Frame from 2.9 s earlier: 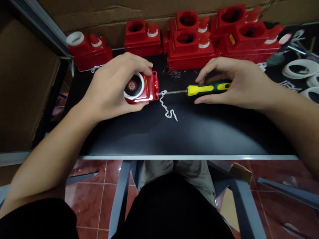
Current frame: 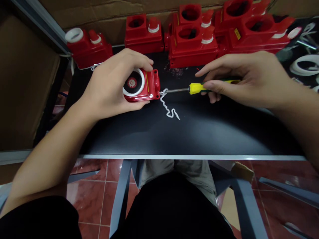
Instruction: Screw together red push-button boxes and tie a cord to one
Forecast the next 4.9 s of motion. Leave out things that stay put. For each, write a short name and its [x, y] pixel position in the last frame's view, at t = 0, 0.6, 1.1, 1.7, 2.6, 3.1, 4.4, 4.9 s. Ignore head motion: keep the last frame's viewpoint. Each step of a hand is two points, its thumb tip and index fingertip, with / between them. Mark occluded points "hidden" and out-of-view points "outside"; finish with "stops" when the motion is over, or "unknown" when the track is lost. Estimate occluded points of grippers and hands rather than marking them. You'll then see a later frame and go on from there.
yellow and green screwdriver: [201, 87] [202, 85] [202, 84] [202, 86] [201, 89] [204, 86] [205, 83] [205, 81]
left hand: [146, 97]/[154, 74] [147, 97]/[151, 69] [147, 98]/[152, 72] [146, 97]/[153, 71] [148, 99]/[155, 75] [149, 98]/[154, 69] [153, 101]/[150, 66] [149, 98]/[152, 67]
right hand: [200, 89]/[193, 80] [198, 94]/[203, 84] [201, 92]/[196, 75] [202, 95]/[202, 84] [197, 94]/[191, 83] [201, 97]/[202, 82] [198, 99]/[199, 78] [202, 95]/[204, 76]

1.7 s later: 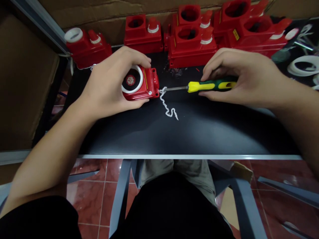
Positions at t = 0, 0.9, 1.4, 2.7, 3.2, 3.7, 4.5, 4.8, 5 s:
yellow and green screwdriver: [201, 86] [201, 89] [203, 86] [204, 83] [204, 81] [203, 87] [204, 80] [203, 82] [203, 86]
left hand: [145, 97]/[153, 71] [148, 99]/[155, 75] [148, 98]/[153, 69] [152, 101]/[149, 66] [149, 98]/[151, 67] stops
right hand: [201, 95]/[201, 84] [196, 94]/[190, 83] [201, 97]/[201, 82] [197, 99]/[198, 79] [201, 96]/[204, 76] [202, 79]/[193, 77] [203, 94]/[208, 71] [202, 89]/[201, 72] [203, 80]/[196, 78]

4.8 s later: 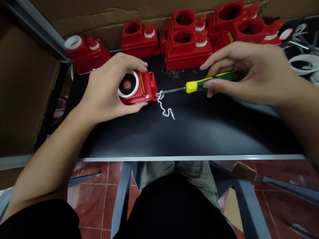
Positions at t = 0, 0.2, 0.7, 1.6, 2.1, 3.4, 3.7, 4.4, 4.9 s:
yellow and green screwdriver: [199, 84] [200, 88] [199, 84] [195, 89] [196, 83] [199, 81] [197, 87] [197, 78] [204, 79]
right hand: [198, 91]/[197, 74] [199, 82]/[193, 80] [199, 93]/[202, 81] [193, 103]/[192, 85] [197, 96]/[199, 74] [196, 94]/[193, 67] [196, 97]/[197, 90] [198, 89]/[205, 73] [210, 68]/[201, 63]

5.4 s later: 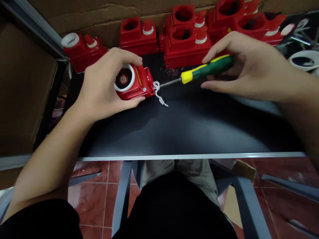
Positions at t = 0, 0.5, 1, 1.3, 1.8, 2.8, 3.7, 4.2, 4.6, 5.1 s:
yellow and green screwdriver: [195, 74] [194, 72] [197, 75] [193, 71] [195, 71] [198, 72] [194, 73] [194, 76] [193, 78] [195, 81]
right hand: [199, 91]/[200, 66] [207, 78]/[203, 59] [209, 59]/[205, 71] [202, 83]/[199, 61] [208, 71]/[208, 65] [211, 84]/[205, 65] [204, 83]/[207, 68] [206, 68]/[222, 84] [198, 92]/[199, 76] [199, 83]/[205, 92]

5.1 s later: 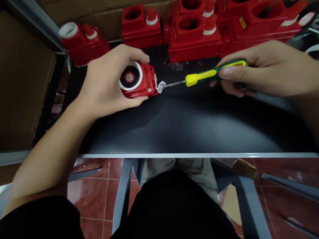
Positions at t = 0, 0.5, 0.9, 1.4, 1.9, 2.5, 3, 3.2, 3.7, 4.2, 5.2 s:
red push-button box with white ring: [132, 82] [131, 79] [131, 79] [131, 80] [131, 80] [131, 79] [134, 81] [136, 82] [136, 82] [122, 85] [99, 90]
yellow and green screwdriver: [201, 76] [202, 71] [204, 75] [204, 74] [202, 79] [228, 54] [200, 81] [200, 76] stops
short white cord: [160, 86] [160, 86] [160, 86] [160, 86] [160, 86] [160, 86] [160, 86] [178, 96] [221, 54] [213, 56] [177, 84]
left hand: [143, 94]/[150, 64] [145, 92]/[155, 59] [146, 93]/[154, 57] [144, 93]/[153, 58] [145, 97]/[148, 62] [148, 100]/[146, 61] [156, 102]/[154, 59] [155, 106]/[156, 61] [152, 106]/[155, 60] unknown
right hand: [205, 78]/[211, 88] [206, 79]/[207, 67] [209, 68]/[223, 86] [202, 83]/[208, 71] [200, 96]/[202, 73] [226, 52]/[227, 52] [187, 92]/[189, 78] [180, 93]/[182, 96] [270, 32]/[268, 36] [255, 30]/[254, 35] [210, 64]/[204, 59]

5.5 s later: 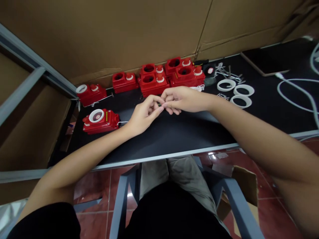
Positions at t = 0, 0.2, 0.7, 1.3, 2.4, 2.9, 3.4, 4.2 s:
short white cord: [125, 122] [126, 122] [125, 121] [151, 110] [124, 121] [125, 121] [124, 120] [121, 120]
small metal T-shaped hammer: hidden hidden hidden hidden hidden [242, 66] [219, 78] [164, 105]
left hand: [169, 107]/[163, 105] [162, 108]/[161, 109] [159, 108]/[160, 109] [165, 114]/[161, 109] [153, 118]/[150, 119] [153, 114]/[148, 118] [161, 109]/[152, 115] [157, 99]/[153, 108]
right hand: [159, 111]/[164, 106] [162, 109]/[163, 107] [159, 102]/[165, 102] [157, 117]/[163, 118] [228, 71]/[239, 74] [248, 50]/[244, 58] unknown

